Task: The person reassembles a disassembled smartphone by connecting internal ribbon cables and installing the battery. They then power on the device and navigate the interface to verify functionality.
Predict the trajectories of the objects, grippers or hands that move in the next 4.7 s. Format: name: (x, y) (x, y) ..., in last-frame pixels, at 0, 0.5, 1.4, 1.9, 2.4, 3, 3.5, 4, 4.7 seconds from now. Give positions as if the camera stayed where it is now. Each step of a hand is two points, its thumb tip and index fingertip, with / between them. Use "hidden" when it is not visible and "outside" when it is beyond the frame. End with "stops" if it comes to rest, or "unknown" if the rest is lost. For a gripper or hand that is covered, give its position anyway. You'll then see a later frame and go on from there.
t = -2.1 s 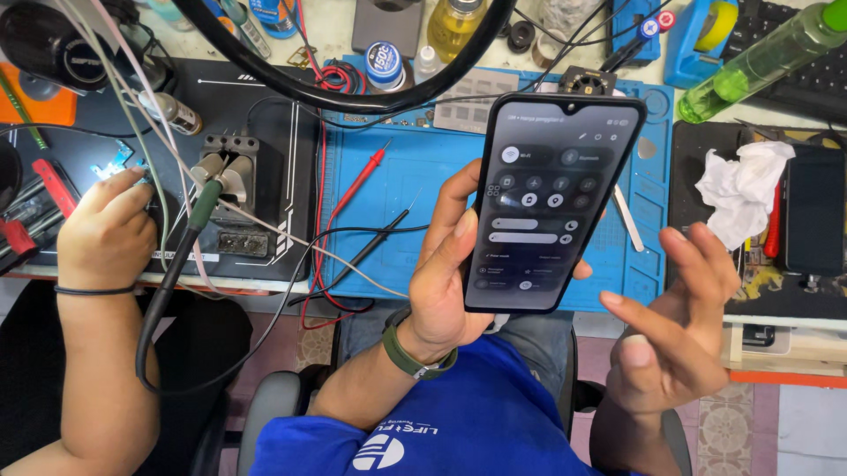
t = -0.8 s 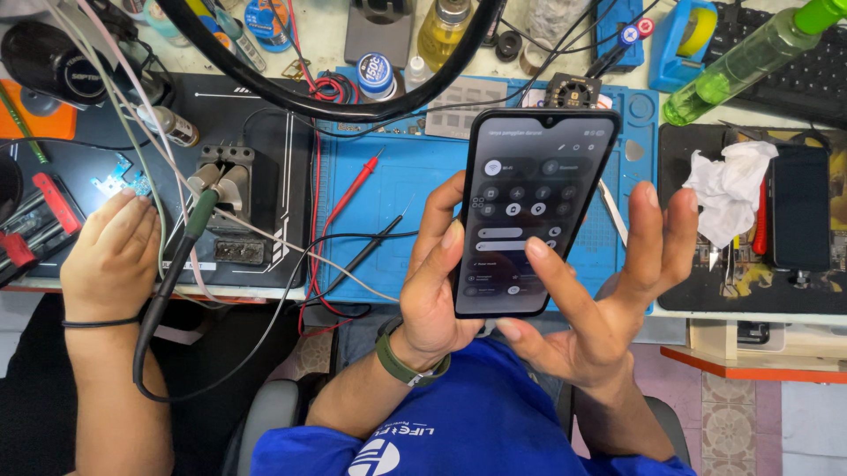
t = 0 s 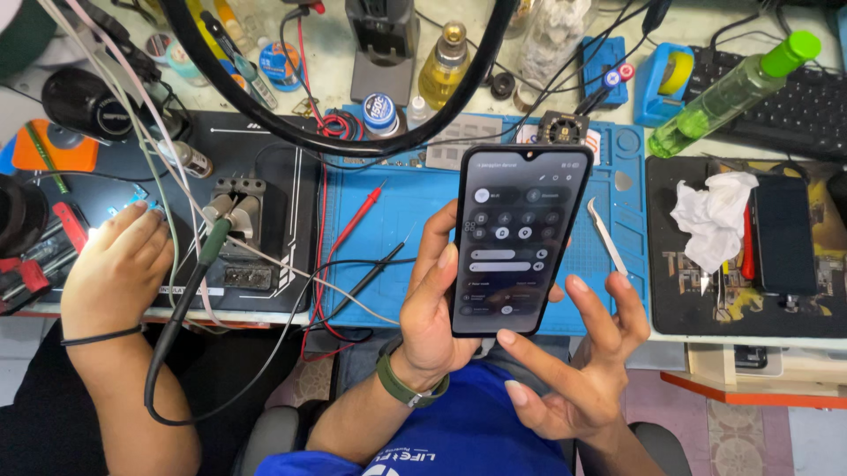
black smartphone with lit screen: (516, 239) (518, 240) (523, 244) (519, 242) (528, 251) (516, 245) (510, 239) (527, 235) (540, 245)
left hand: (447, 250)/(475, 197) (448, 247)/(482, 194) (453, 257)/(485, 210) (452, 256)/(481, 205) (466, 262)/(492, 214) (451, 255)/(480, 207) (443, 248)/(476, 195) (468, 236)/(496, 197) (481, 248)/(501, 203)
right hand: (507, 382)/(505, 340) (515, 379)/(515, 334) (505, 308)/(539, 225) (515, 299)/(542, 241) (489, 283)/(502, 211) (543, 256)/(581, 201) (607, 261)/(630, 214) (605, 256)/(636, 196) (568, 260)/(600, 196)

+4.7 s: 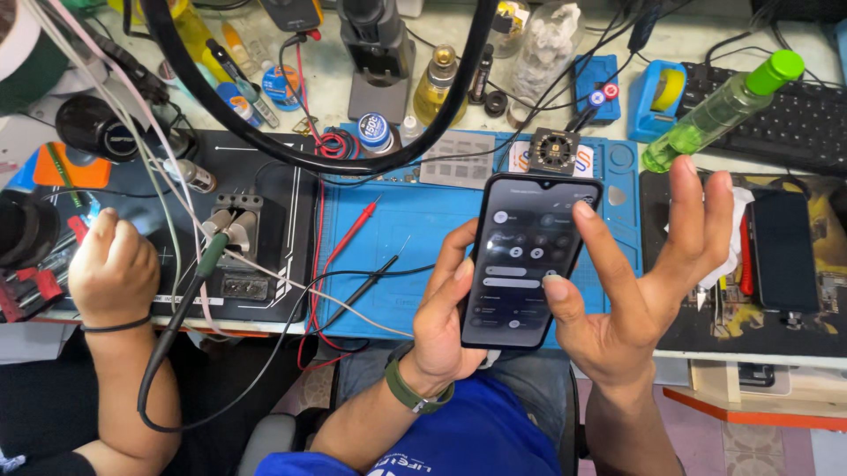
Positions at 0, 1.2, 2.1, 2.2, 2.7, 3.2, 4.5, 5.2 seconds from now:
black smartphone with lit screen: (525, 260) (516, 270) (516, 220) (520, 221) (517, 219) (512, 232) (516, 242) (518, 235)
left hand: (466, 263)/(488, 218) (455, 267)/(487, 222) (448, 227)/(480, 177) (455, 230)/(483, 178) (452, 229)/(480, 180) (447, 239)/(475, 190) (452, 249)/(483, 199) (451, 242)/(481, 193)
right hand: (545, 277)/(578, 213) (620, 293)/(643, 248) (515, 365)/(521, 326) (520, 364)/(525, 324) (545, 336)/(558, 301) (499, 324)/(507, 286) (571, 346)/(590, 302) (486, 370)/(504, 326)

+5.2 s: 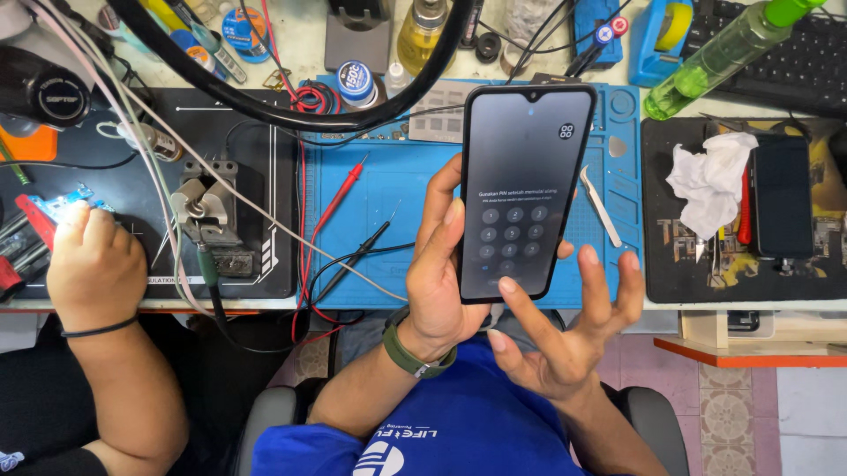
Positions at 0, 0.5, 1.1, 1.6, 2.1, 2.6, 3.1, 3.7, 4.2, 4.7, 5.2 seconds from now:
black smartphone with lit screen: (523, 193) (517, 193) (515, 194) (505, 197) (504, 196) (525, 218) (524, 224) (522, 230) (526, 230) (529, 244) (506, 243)
left hand: (452, 204)/(481, 149) (452, 206)/(483, 148) (447, 210)/(475, 150) (441, 213)/(466, 153) (438, 211)/(466, 152) (461, 229)/(480, 174) (456, 236)/(478, 185) (457, 240)/(479, 187) (462, 244)/(491, 192) (462, 253)/(488, 202) (441, 250)/(470, 195)
right hand: (489, 334)/(506, 288) (531, 326)/(555, 281) (507, 347)/(510, 313) (573, 325)/(566, 273) (557, 311)/(548, 285) (528, 249)/(569, 169) (524, 251)/(552, 189) (557, 231)/(571, 173) (547, 239)/(571, 168) (513, 271)/(536, 187) (534, 280)/(544, 203)

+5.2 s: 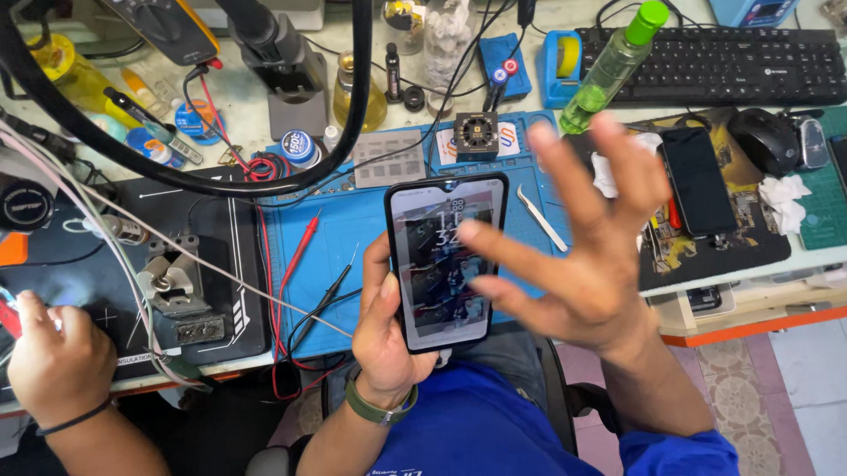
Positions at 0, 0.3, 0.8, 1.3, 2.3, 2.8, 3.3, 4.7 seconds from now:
black smartphone with lit screen: (447, 263) (456, 262) (460, 259) (468, 262) (458, 241) (458, 237) (456, 235) (442, 234)
left hand: (388, 280)/(409, 227) (396, 290)/(418, 233) (401, 276)/(418, 220) (405, 276)/(425, 224) (398, 258)/(424, 209) (399, 249)/(422, 196) (397, 249)/(419, 196) (386, 254)/(404, 214)
right hand: (459, 290)/(454, 222) (499, 266)/(508, 199) (481, 294)/(483, 231) (476, 297)/(480, 225) (467, 343)/(459, 295) (520, 341)/(526, 272) (513, 324)/(523, 268) (512, 318)/(520, 270)

